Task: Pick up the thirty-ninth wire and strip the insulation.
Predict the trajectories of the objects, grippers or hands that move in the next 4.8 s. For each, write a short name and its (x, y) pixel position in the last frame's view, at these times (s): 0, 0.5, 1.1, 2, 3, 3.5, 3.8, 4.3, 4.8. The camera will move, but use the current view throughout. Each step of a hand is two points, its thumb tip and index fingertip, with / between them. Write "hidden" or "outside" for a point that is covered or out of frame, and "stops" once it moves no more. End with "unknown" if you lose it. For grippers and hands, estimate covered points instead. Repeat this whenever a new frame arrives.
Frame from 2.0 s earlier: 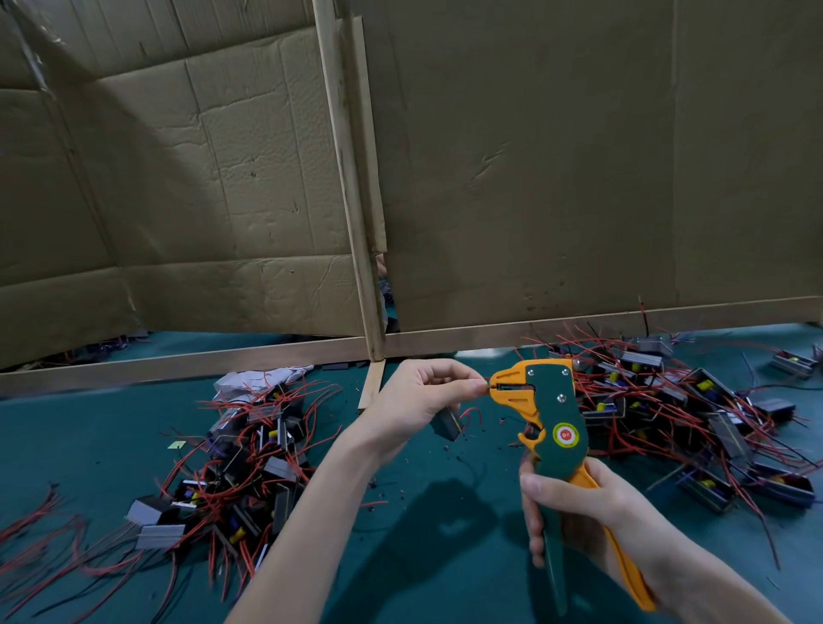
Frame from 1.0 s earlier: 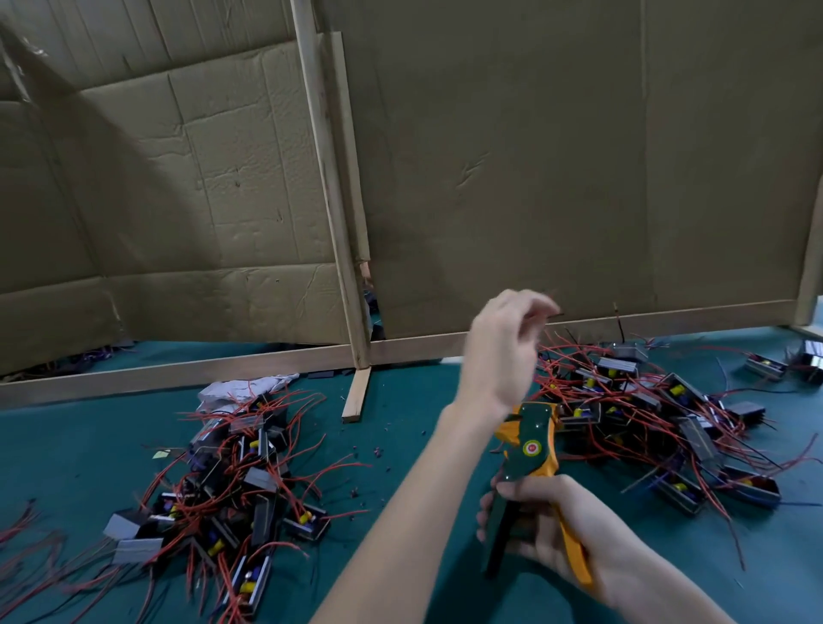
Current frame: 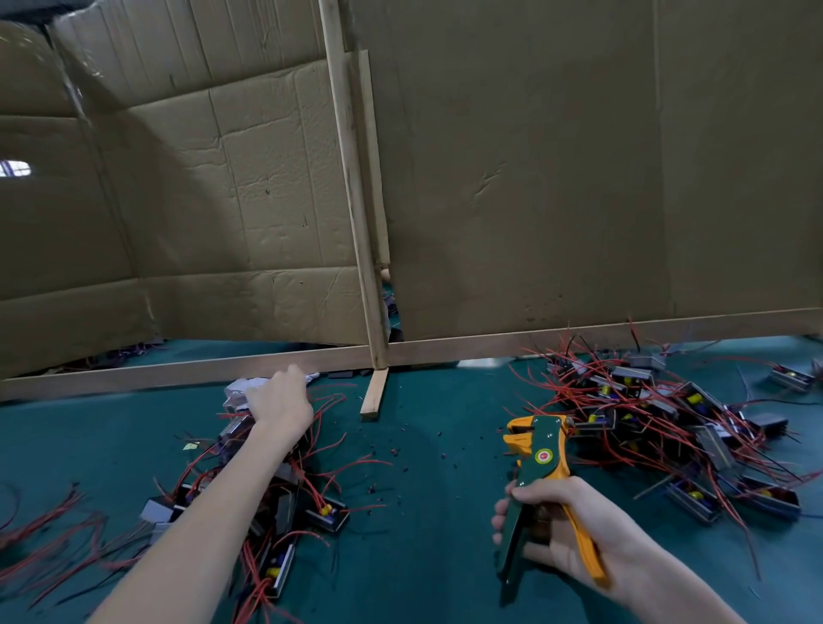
green and orange wire stripper: (543, 458) (567, 445) (570, 447) (579, 420) (552, 442) (564, 427) (546, 437) (544, 439) (540, 452)
small black module with wires: hidden (448, 419) (487, 493) (420, 417) (437, 437) (436, 432) (437, 431) (430, 443) (413, 446)
left hand: (291, 399)/(290, 382) (449, 401)/(441, 378) (439, 421)/(451, 426) (447, 372)/(451, 378) (480, 399)/(481, 409) (457, 379)/(482, 395) (470, 400)/(474, 380) (479, 399)/(487, 399) (476, 417)/(480, 417)
right hand: (511, 509)/(500, 502) (525, 480)/(520, 477) (528, 480)/(518, 474) (536, 478)/(525, 450) (509, 505)/(510, 498) (510, 485)/(504, 463) (509, 494)/(495, 481) (515, 510)/(495, 489) (502, 518)/(507, 513)

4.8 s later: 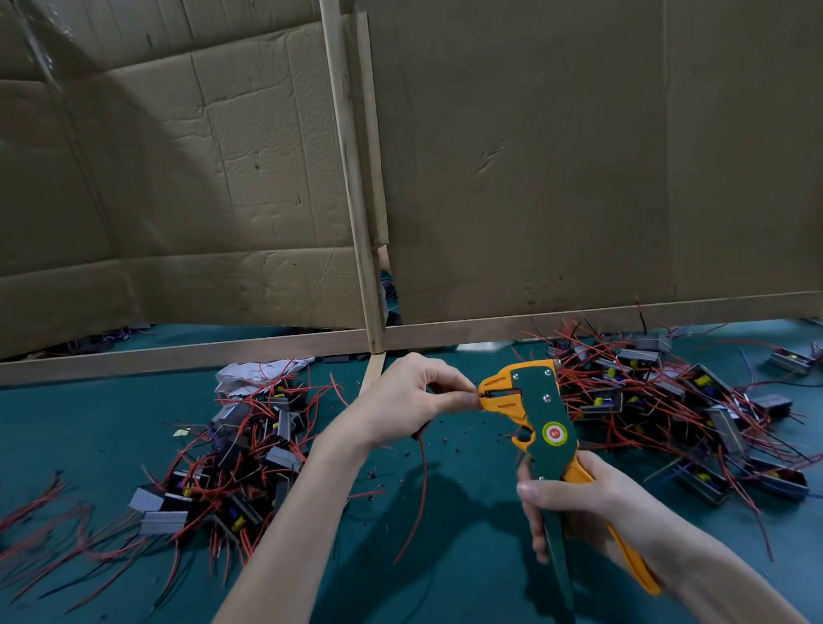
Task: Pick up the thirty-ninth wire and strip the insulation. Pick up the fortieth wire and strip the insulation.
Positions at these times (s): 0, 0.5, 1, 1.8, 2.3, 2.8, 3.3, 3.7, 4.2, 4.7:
green and orange wire stripper: (553, 435) (550, 429) (571, 430) (559, 435) (560, 435) (562, 434) (566, 431) stops
small black module with wires: (419, 430) (431, 417) (522, 394) (681, 353) stops
small black module with wires: hidden hidden hidden hidden hidden (376, 363) (333, 343) (423, 377) (454, 456) (463, 448)
left hand: (484, 399)/(488, 399) (462, 384)/(463, 383) (633, 335)/(658, 296) (296, 392)/(289, 391) (303, 358)/(303, 360) (378, 322)/(373, 322) (305, 330)/(321, 280) (400, 367)/(417, 334) (394, 427)/(427, 427) (474, 435)/(468, 439)
right hand: (514, 503)/(518, 497) (497, 498)/(494, 477) (525, 475)/(503, 462) (523, 483)/(511, 469) (524, 483)/(513, 470) (525, 478)/(515, 466) (529, 474)/(520, 463) (533, 468)/(525, 458) stops

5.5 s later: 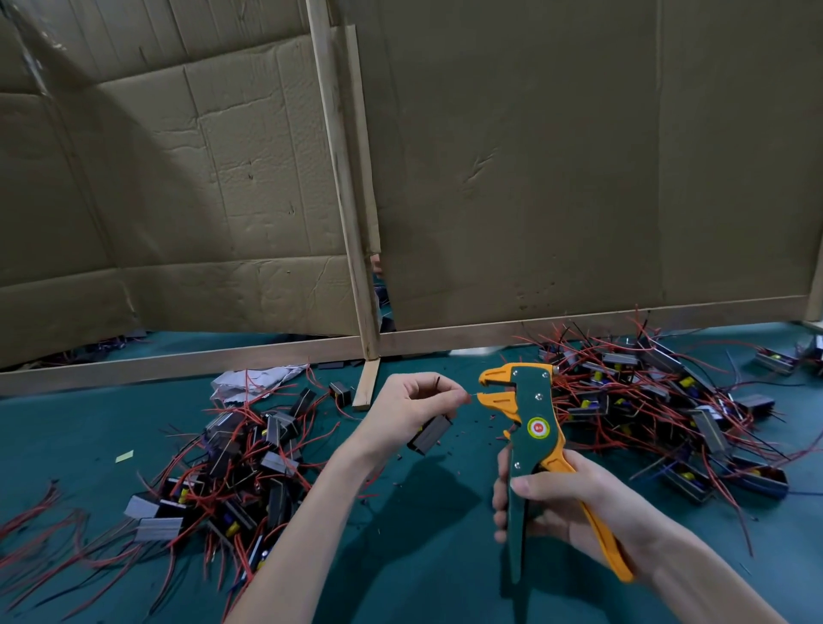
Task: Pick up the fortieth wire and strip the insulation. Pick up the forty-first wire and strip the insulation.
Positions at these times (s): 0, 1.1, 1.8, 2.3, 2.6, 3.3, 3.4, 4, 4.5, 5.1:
green and orange wire stripper: (538, 430) (545, 427) (561, 422) (540, 429) (538, 434) (546, 431) (552, 435) (560, 427) (561, 425) (547, 428)
small black module with wires: (430, 434) (463, 486) (464, 471) (437, 436) (431, 439) (437, 395) (489, 368) hidden hidden hidden
small black module with wires: (341, 394) (341, 394) (341, 394) (341, 394) (341, 394) (341, 394) (341, 394) (349, 400) (353, 403) (417, 421)
left hand: (467, 395)/(469, 402) (465, 406)/(472, 417) (476, 437)/(470, 441) (472, 400)/(475, 401) (474, 408)/(479, 411) (447, 360)/(453, 361) (483, 332)/(488, 333) (382, 366)/(377, 349) (352, 412)/(356, 393) (430, 387)/(423, 379)
right hand: (513, 504)/(489, 480) (495, 477)/(495, 474) (522, 460)/(514, 461) (513, 497)/(498, 482) (510, 500)/(500, 489) (500, 484)/(488, 469) (508, 480)/(498, 466) (521, 469)/(508, 458) (523, 470)/(509, 459) (515, 478)/(500, 467)

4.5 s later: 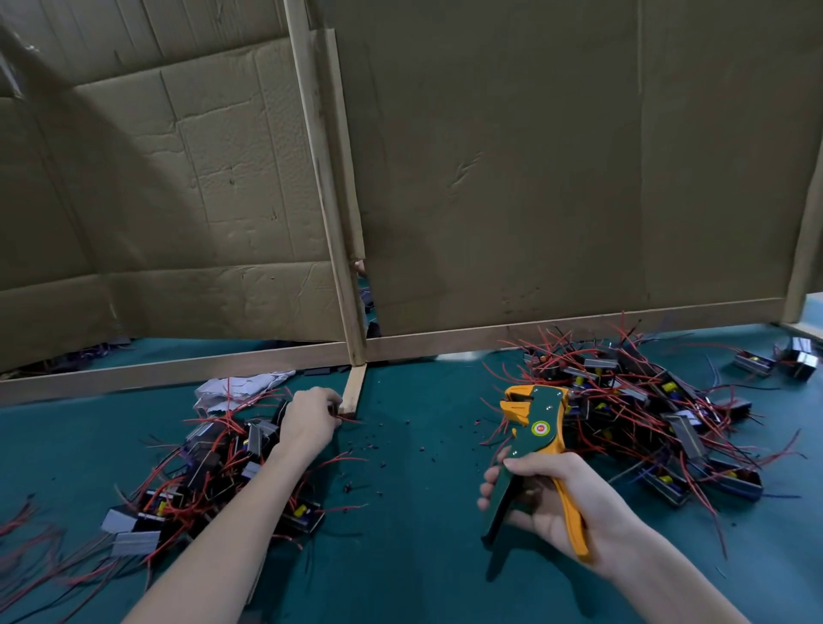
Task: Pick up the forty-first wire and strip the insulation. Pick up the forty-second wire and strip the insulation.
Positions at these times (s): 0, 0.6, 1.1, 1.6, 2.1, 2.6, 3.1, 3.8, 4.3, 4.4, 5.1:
green and orange wire stripper: (540, 431) (526, 434) (514, 437) (514, 437) (519, 443) (519, 434) (512, 441) (509, 454) (526, 441) (521, 444) (523, 448)
small black module with wires: (338, 409) (398, 429) (417, 434) (416, 450) (402, 451) (413, 441) (409, 447) (405, 464) (421, 405) (442, 399) (596, 355)
left hand: (336, 419)/(341, 400) (412, 394)/(404, 387) (439, 386)/(443, 384) (449, 396)/(450, 401) (449, 404)/(451, 409) (439, 401)/(449, 401) (446, 401)/(458, 412) (441, 422)/(454, 431) (433, 370)/(447, 375) (461, 340)/(473, 341) (379, 391)/(376, 373)
right hand: (503, 477)/(489, 466) (494, 486)/(480, 475) (483, 505)/(463, 483) (485, 505)/(467, 487) (474, 504)/(479, 500) (478, 498)/(472, 481) (479, 512)/(466, 494) (453, 507)/(486, 535) (487, 489)/(476, 475) (487, 499)/(475, 482) (497, 512)/(483, 489)

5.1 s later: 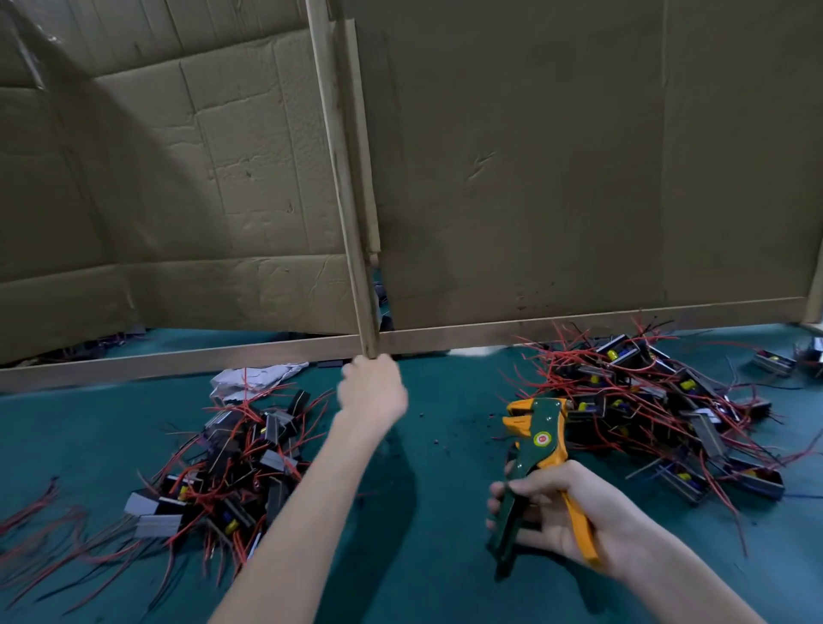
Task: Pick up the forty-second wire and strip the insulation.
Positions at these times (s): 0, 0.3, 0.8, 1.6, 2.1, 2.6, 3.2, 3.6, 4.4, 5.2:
green and orange wire stripper: (541, 441) (540, 443) (541, 439) (545, 433) (574, 419) (545, 425) (518, 434) (534, 413) (528, 430) (543, 423)
small black module with wires: hidden hidden (392, 379) (424, 439) (440, 417) (435, 419) (414, 438) (428, 429) (427, 424) (439, 440)
left hand: (395, 383)/(392, 365) (312, 407)/(304, 389) (374, 384)/(381, 373) (431, 429)/(425, 416) (442, 392)/(445, 388) (452, 379)/(459, 381) (439, 394)/(438, 402) (454, 389)/(456, 396) (467, 382)/(469, 391) (452, 384)/(450, 387)
right hand: (515, 504)/(500, 481) (515, 505)/(499, 480) (511, 496)/(503, 479) (510, 475)/(505, 474) (525, 445)/(538, 464) (508, 487)/(492, 467) (509, 460)/(483, 463) (524, 425)/(485, 430) (485, 510)/(478, 493) (482, 488)/(486, 481)

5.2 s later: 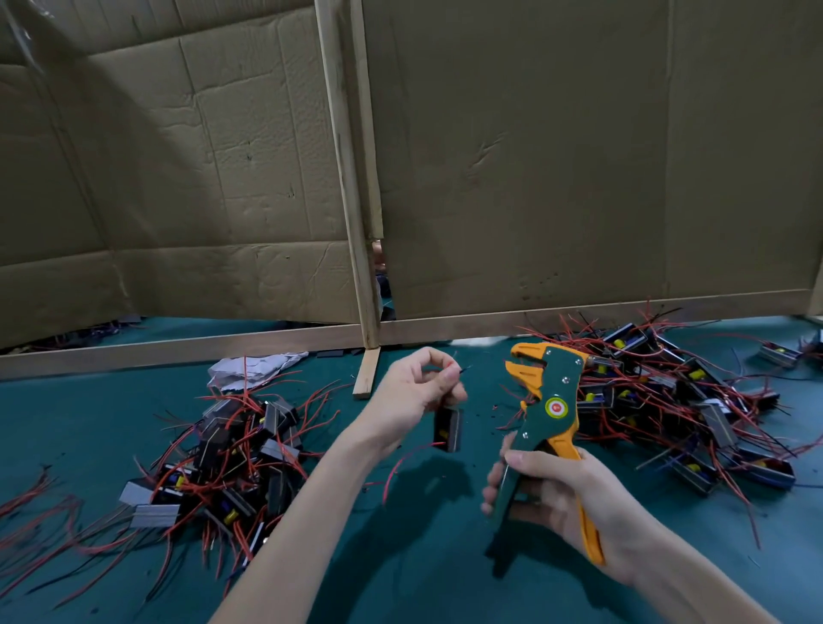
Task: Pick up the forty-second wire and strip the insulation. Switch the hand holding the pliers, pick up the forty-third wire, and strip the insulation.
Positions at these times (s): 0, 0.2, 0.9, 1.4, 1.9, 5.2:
green and orange wire stripper: (556, 410) (553, 407) (536, 421) (537, 426) (527, 424) (386, 398)
small black module with wires: (446, 428) (423, 411) (418, 419) (418, 420) (419, 393) hidden
left hand: (460, 372)/(457, 375) (460, 375)/(461, 376) (470, 384)/(466, 380) (473, 392)/(467, 383) (450, 370)/(447, 371) (387, 413)/(426, 432)
right hand: (493, 477)/(496, 470) (506, 472)/(496, 460) (502, 505)/(490, 488) (482, 497)/(508, 500) (483, 490)/(480, 485) (414, 312)/(396, 325)

